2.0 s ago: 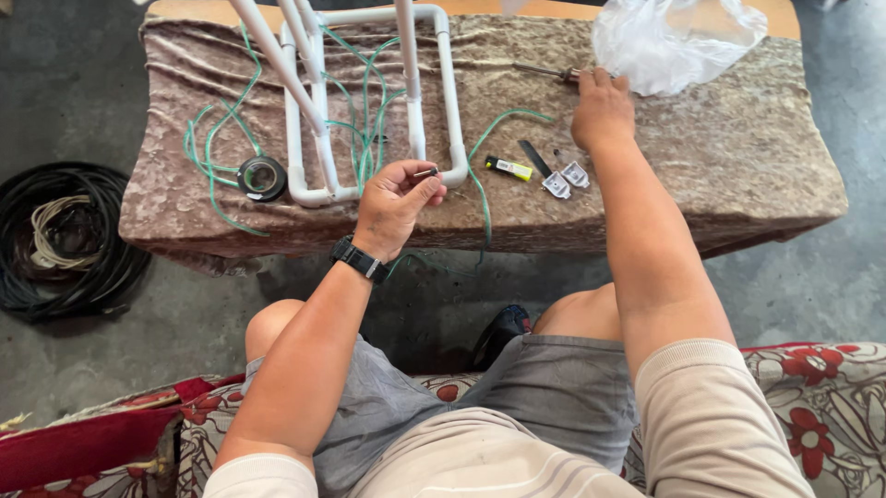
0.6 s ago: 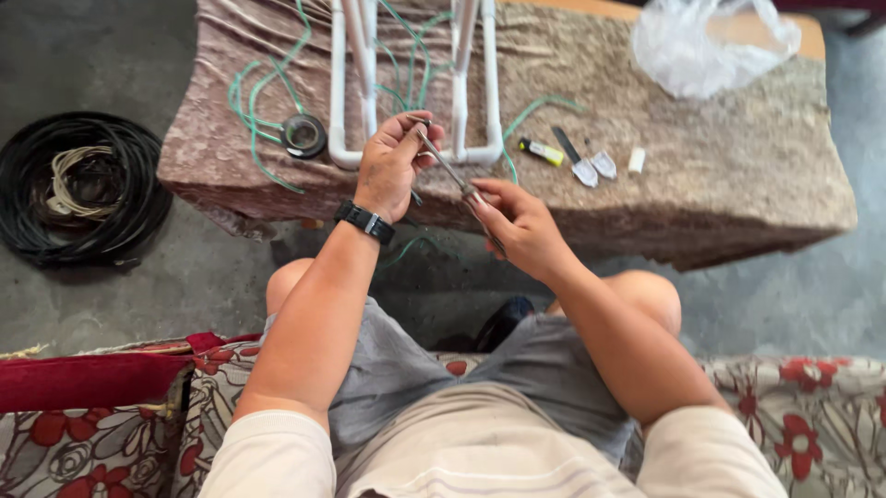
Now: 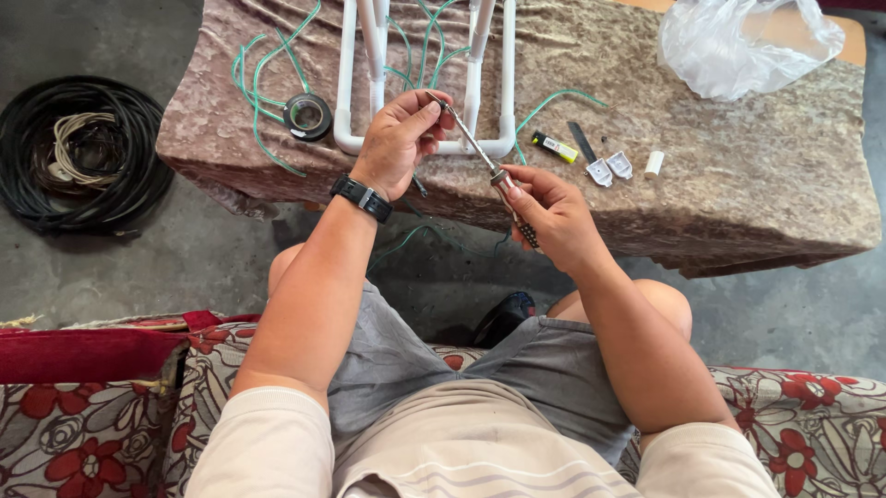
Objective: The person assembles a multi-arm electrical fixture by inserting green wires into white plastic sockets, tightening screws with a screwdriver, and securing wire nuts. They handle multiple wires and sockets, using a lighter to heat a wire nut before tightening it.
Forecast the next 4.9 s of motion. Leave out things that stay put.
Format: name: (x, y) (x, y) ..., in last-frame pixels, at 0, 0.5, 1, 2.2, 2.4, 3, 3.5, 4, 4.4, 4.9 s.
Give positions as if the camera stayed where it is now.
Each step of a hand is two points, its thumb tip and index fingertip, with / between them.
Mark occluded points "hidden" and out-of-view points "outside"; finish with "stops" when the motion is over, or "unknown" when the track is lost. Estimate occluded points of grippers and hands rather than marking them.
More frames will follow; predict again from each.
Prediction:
screwdriver with flag-pattern handle: (494, 172) (498, 174) (501, 174) (493, 179) (493, 181) (497, 161) (498, 151) (497, 170) (504, 154) (492, 173)
right hand: (512, 191)/(499, 173) (513, 190)/(502, 173) (512, 193)/(508, 170) (517, 197)/(498, 206) (503, 201)/(500, 218) (552, 162)/(517, 175) (524, 183)/(526, 152) (523, 180)/(504, 185) (518, 183)/(524, 152) (518, 186)/(500, 199)

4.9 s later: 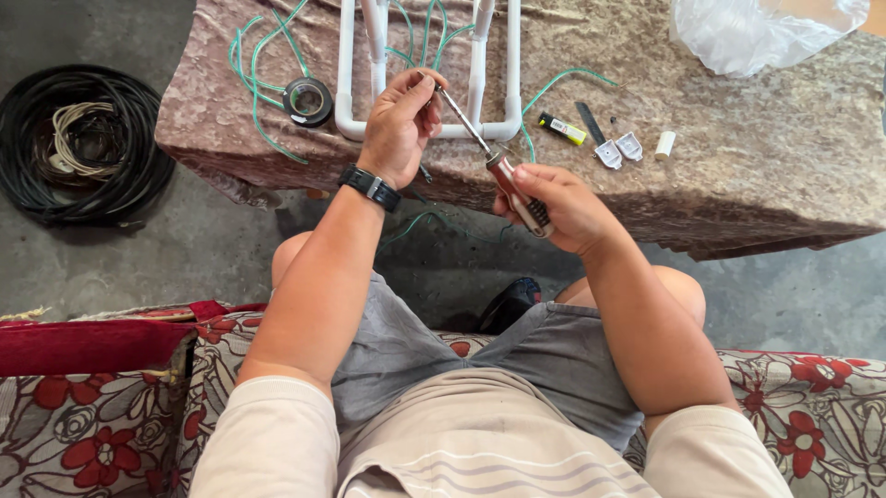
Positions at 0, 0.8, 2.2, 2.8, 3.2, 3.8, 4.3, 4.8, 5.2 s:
right hand: (520, 171)/(501, 184) (498, 175)/(508, 141) (525, 175)/(499, 180) (501, 183)/(512, 153) (522, 180)/(495, 177) (525, 164)/(501, 156) (518, 167)/(497, 160) (526, 164)/(505, 155) (527, 163)/(505, 153)

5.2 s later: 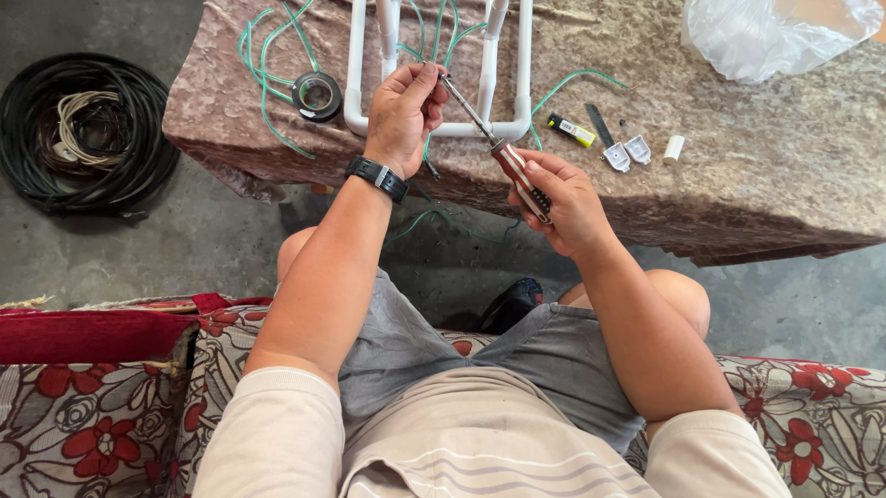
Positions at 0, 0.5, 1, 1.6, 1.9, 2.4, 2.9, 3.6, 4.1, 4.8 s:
screwdriver with flag-pattern handle: (497, 145) (497, 146) (497, 146) (508, 150) (511, 145) (513, 156) (508, 145) (535, 122) (555, 120) (509, 154)
small black plug insert with metal prongs: (440, 75) (435, 81) (435, 81) (445, 78) (446, 84) (456, 90) (448, 83) (510, 152) (523, 152) (465, 119)
left hand: (429, 66)/(440, 75) (425, 68)/(439, 74) (424, 67)/(435, 72) (439, 74)/(447, 80) (440, 76)/(448, 87) (451, 83)/(458, 92) (444, 74)/(450, 80) (510, 149)/(517, 140) (520, 164)/(527, 134) (466, 101)/(472, 112)
right hand: (532, 164)/(511, 153) (532, 164)/(510, 155) (533, 165)/(510, 160) (522, 179)/(516, 157) (530, 175)/(529, 136) (523, 174)/(514, 172) (514, 169)/(521, 143) (525, 154)/(520, 150) (527, 158)/(535, 143) (528, 163)/(510, 169)

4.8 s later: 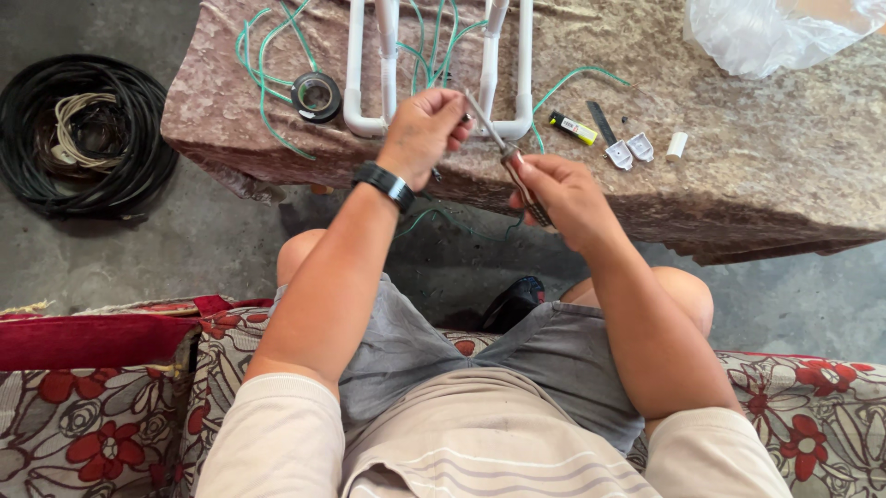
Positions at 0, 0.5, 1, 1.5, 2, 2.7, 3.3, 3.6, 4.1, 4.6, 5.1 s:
screwdriver with flag-pattern handle: (507, 152) (506, 166) (511, 167) (514, 174) (512, 169) (509, 167) (506, 171) (503, 174) (486, 177) (475, 174) (449, 172)
small black plug insert with metal prongs: (462, 118) (446, 97) (446, 104) (452, 117) (454, 106) (449, 97) (444, 101) (439, 96) (442, 108) (440, 95) (417, 93)
left hand: (463, 100)/(470, 110) (443, 100)/(452, 87) (446, 109)/(455, 98) (448, 114)/(457, 112) (451, 104)/(458, 120) (451, 99)/(461, 110) (458, 107)/(461, 101) (450, 96)/(454, 103) (435, 88)/(452, 106) (426, 87)/(451, 92) (403, 88)/(427, 94)
right hand: (527, 162)/(508, 167) (520, 176)/(509, 176) (526, 184)/(519, 177) (528, 190)/(531, 201) (524, 180)/(529, 206) (519, 185)/(521, 193) (518, 191)/(525, 199) (513, 192)/(517, 201) (501, 187)/(497, 210) (492, 186)/(481, 208) (457, 188)/(454, 211)

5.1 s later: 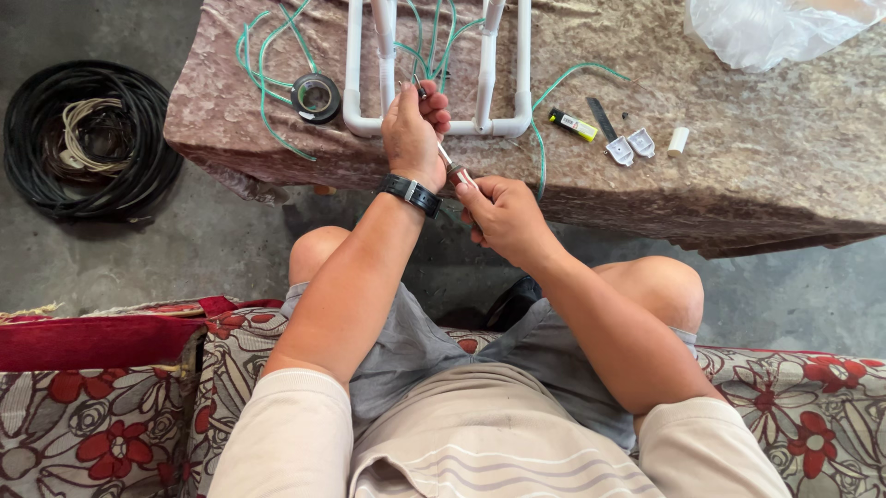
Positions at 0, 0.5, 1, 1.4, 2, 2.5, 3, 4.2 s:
screwdriver with flag-pattern handle: (453, 169) (451, 162) (459, 153) (469, 152) (460, 154) (460, 157) (467, 147) (447, 150)
small black plug insert with metal prongs: (419, 90) (411, 83) (417, 71) (421, 77) (412, 73) (415, 70) (415, 67) (398, 54)
left hand: (405, 85)/(430, 90) (395, 78)/(418, 81) (402, 67)/(428, 66) (413, 73)/(435, 72) (396, 70)/(421, 77) (399, 69)/(424, 76) (399, 66)/(423, 75) (381, 54)/(413, 50)
right hand: (460, 185)/(458, 208) (461, 190)/(463, 169) (489, 176)/(472, 185) (492, 183)/(483, 179) (473, 191)/(482, 163) (495, 167)/(466, 183) (475, 180)/(477, 164) (476, 186)/(458, 182)

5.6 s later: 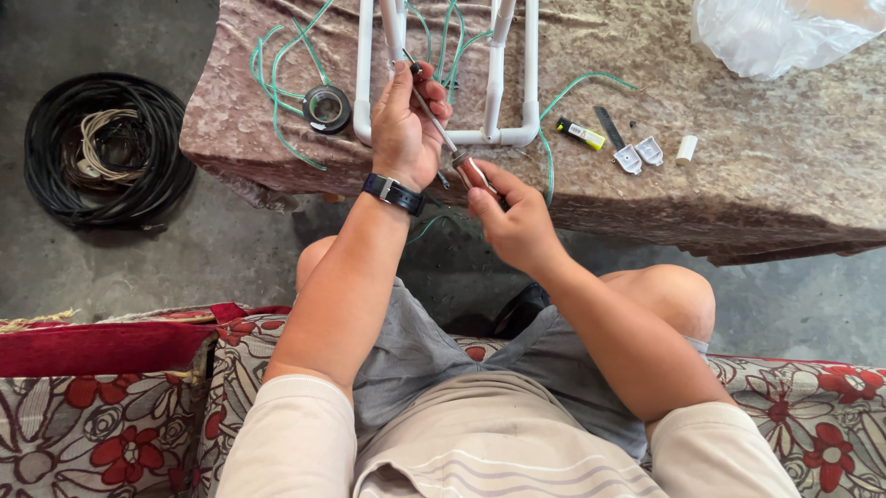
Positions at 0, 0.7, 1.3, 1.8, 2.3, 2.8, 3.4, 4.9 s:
screwdriver with flag-pattern handle: (458, 155) (450, 165) (460, 150) (468, 164) (484, 164) (582, 134) (594, 127) (706, 103)
small black plug insert with metal prongs: (414, 66) (410, 72) (406, 60) (439, 70) (426, 62) (517, 137) (530, 142) (477, 117)
left hand: (398, 66)/(421, 72) (390, 68)/(414, 78) (386, 59)/(415, 66) (421, 64)/(443, 77) (410, 62)/(434, 55) (505, 127)/(530, 129) (521, 149)/(540, 136) (483, 122)/(485, 116)
right hand: (474, 191)/(470, 163) (486, 183)/(444, 192) (469, 184)/(482, 148) (483, 179)/(462, 193) (485, 186)/(500, 179) (526, 157)/(551, 153) (534, 151)/(561, 146) (705, 119)/(715, 112)

